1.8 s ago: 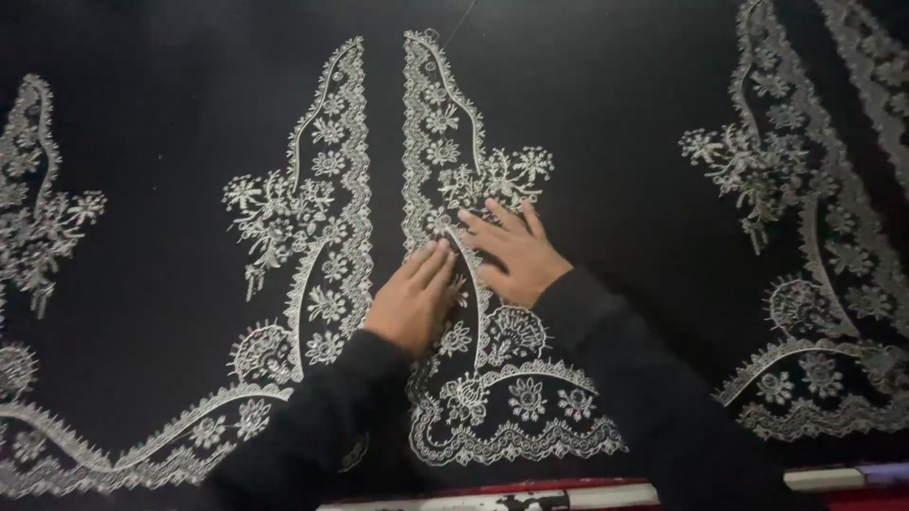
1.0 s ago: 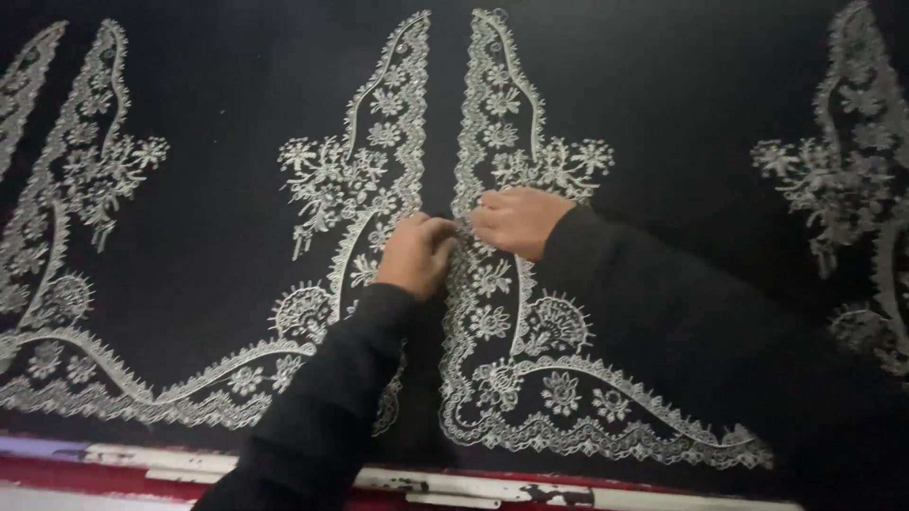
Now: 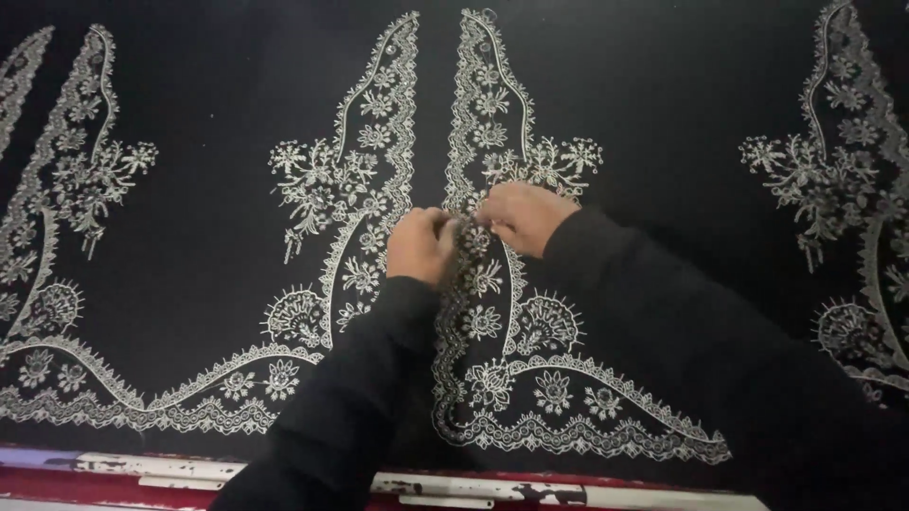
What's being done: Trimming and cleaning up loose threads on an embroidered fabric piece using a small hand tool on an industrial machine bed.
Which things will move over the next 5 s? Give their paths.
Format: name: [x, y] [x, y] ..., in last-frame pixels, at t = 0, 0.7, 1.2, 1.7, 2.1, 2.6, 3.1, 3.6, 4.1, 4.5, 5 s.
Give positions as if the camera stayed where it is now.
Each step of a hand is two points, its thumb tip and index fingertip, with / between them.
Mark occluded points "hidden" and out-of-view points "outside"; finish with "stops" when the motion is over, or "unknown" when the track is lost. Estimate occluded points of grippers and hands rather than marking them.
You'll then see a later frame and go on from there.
small metal thread snips: [457, 226] [458, 228] [517, 215] [488, 212] [487, 213] [484, 208] [479, 217] [470, 221] [474, 224] [486, 253] [503, 244]
left hand: [454, 226]/[451, 226] [461, 225]/[460, 221] [509, 225]/[494, 222] [495, 224]/[486, 243] [502, 227]/[490, 236] [494, 223]/[482, 221] [486, 227]/[482, 229] [475, 229]/[477, 228] [474, 230]/[478, 220] [485, 311]/[493, 261] [495, 280]/[511, 239]
right hand: [492, 226]/[488, 221] [506, 220]/[508, 216] [529, 226]/[501, 197] [510, 228]/[505, 178] [509, 228]/[499, 175] [505, 219]/[489, 214] [498, 224]/[498, 220] [491, 215]/[495, 221] [500, 240]/[500, 240] [540, 237]/[528, 235] [576, 220]/[564, 210]

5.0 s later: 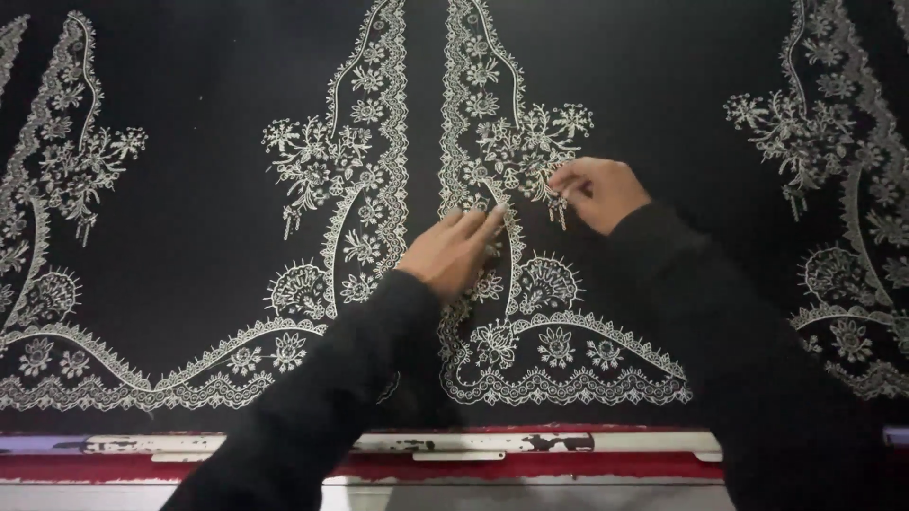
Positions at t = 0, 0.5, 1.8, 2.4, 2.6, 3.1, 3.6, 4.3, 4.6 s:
small metal thread snips: [496, 216] [469, 204] [475, 199] [483, 191] [484, 194] [492, 191] [485, 194] [467, 186] [471, 194]
left hand: [490, 253]/[503, 211] [466, 205]/[462, 203] [468, 193]/[474, 196] [486, 207]/[485, 204] [484, 207]/[476, 204] [480, 212]/[473, 201] [483, 206]/[484, 199] [479, 195]/[468, 201] [473, 196]/[471, 202]
right hand: [566, 189]/[554, 180] [549, 207]/[548, 196] [547, 203]/[543, 202] [562, 198]/[543, 201] [559, 187]/[543, 187] [498, 207]/[495, 199] [497, 207]/[493, 207] [484, 202]/[476, 192] [486, 213]/[484, 208]

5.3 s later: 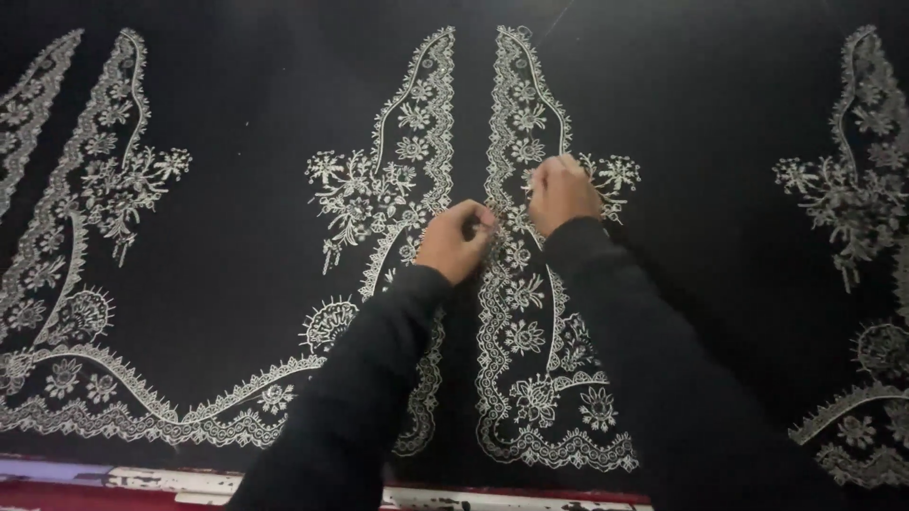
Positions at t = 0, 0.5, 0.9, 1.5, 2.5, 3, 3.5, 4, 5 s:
right hand: [539, 177]/[538, 184] [532, 170]/[540, 174] [543, 201]/[538, 203] [526, 193]/[524, 190] [549, 204]/[540, 207] [534, 179]/[526, 178] [534, 190]/[531, 178] [523, 208]/[518, 194] [522, 201]/[517, 194]

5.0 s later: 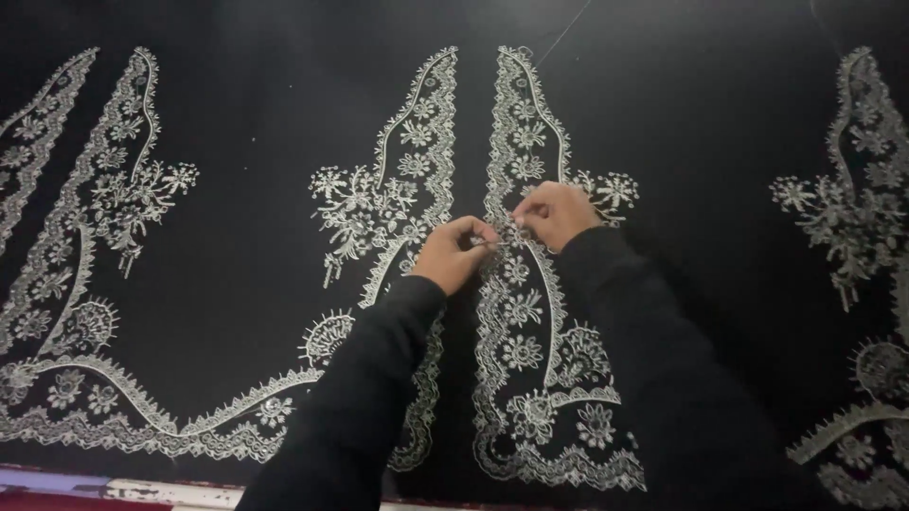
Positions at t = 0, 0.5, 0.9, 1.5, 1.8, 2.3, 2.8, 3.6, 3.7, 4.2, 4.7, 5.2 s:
small metal thread snips: [486, 243] [486, 243] [490, 246] [491, 244] [492, 248] [492, 241] [489, 240] [488, 242] [487, 240] [486, 242] [479, 236] [512, 257]
left hand: [497, 249]/[499, 241] [493, 247]/[495, 241] [492, 250]/[498, 242] [493, 253]/[500, 245] [494, 256]/[498, 250] [494, 250]/[500, 243] [499, 250]/[500, 243] [494, 248]/[497, 242] [498, 252]/[501, 246] [497, 248]/[498, 242] [473, 236]/[485, 218] [521, 316]/[516, 264]
right hand: [522, 218]/[518, 211] [535, 196]/[533, 195] [528, 206]/[530, 207] [525, 229]/[535, 213] [532, 223]/[530, 222] [550, 202]/[551, 203] [536, 226]/[524, 212] [530, 192]/[530, 193] [529, 189]/[529, 190] [530, 200]/[528, 201] [510, 274]/[490, 255] [557, 252]/[540, 232]

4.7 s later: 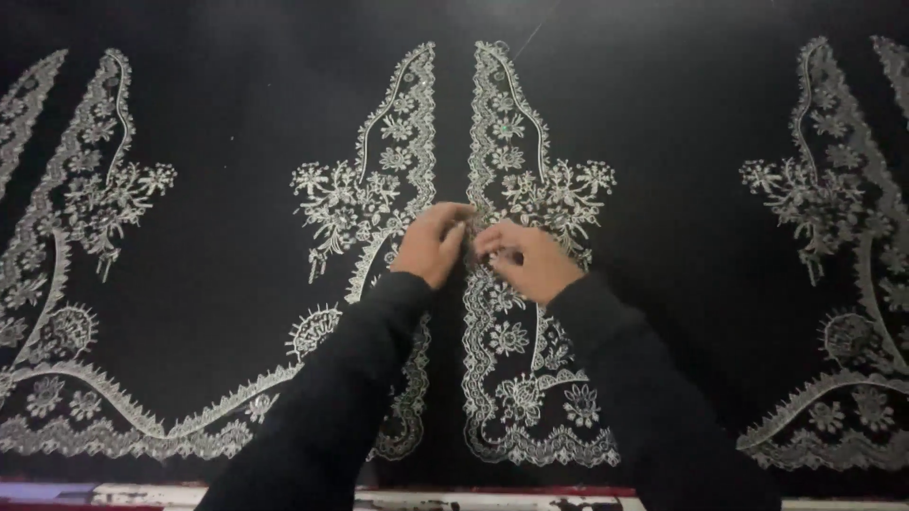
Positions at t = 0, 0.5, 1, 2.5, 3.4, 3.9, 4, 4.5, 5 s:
small metal thread snips: [467, 227] [500, 246] hidden [505, 241] [401, 260] [335, 257] stops
left hand: [462, 227]/[473, 209] [511, 303]/[505, 253] [467, 312]/[478, 275] [499, 270]/[500, 275] [402, 271]/[397, 256] [351, 290]/[349, 259] stops
right hand: [498, 263]/[479, 244] [544, 239]/[527, 220] [484, 284]/[495, 235] [519, 259]/[513, 246] [440, 268]/[439, 264] [403, 271]/[401, 275] [405, 272]/[403, 272] [402, 279]/[408, 273] [401, 291]/[409, 280]

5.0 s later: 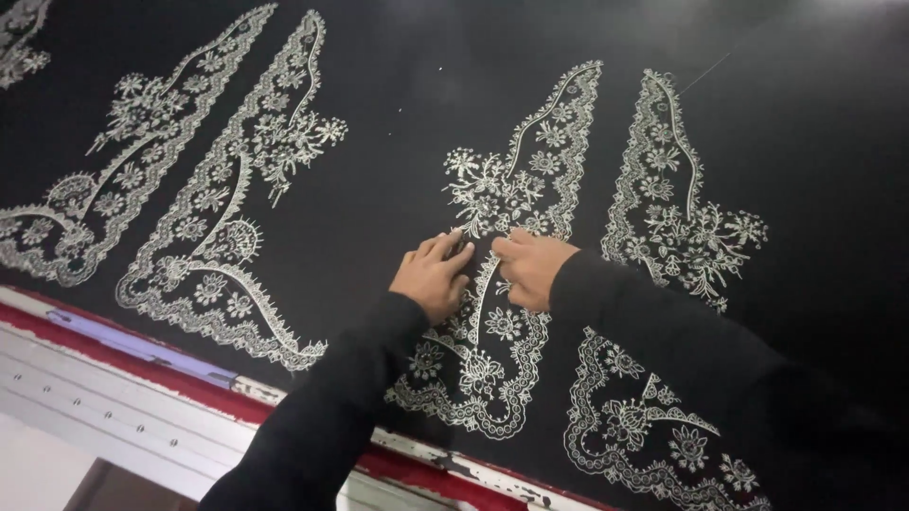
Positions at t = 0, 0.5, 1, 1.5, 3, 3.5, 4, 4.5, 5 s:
right hand: [513, 288]/[521, 279] [512, 284]/[523, 279] [541, 255]/[560, 258] [518, 303]/[506, 300] [509, 318]/[505, 310] [512, 307]/[511, 302] [494, 315]/[502, 316] [510, 317]/[513, 316] [525, 311]/[524, 307]

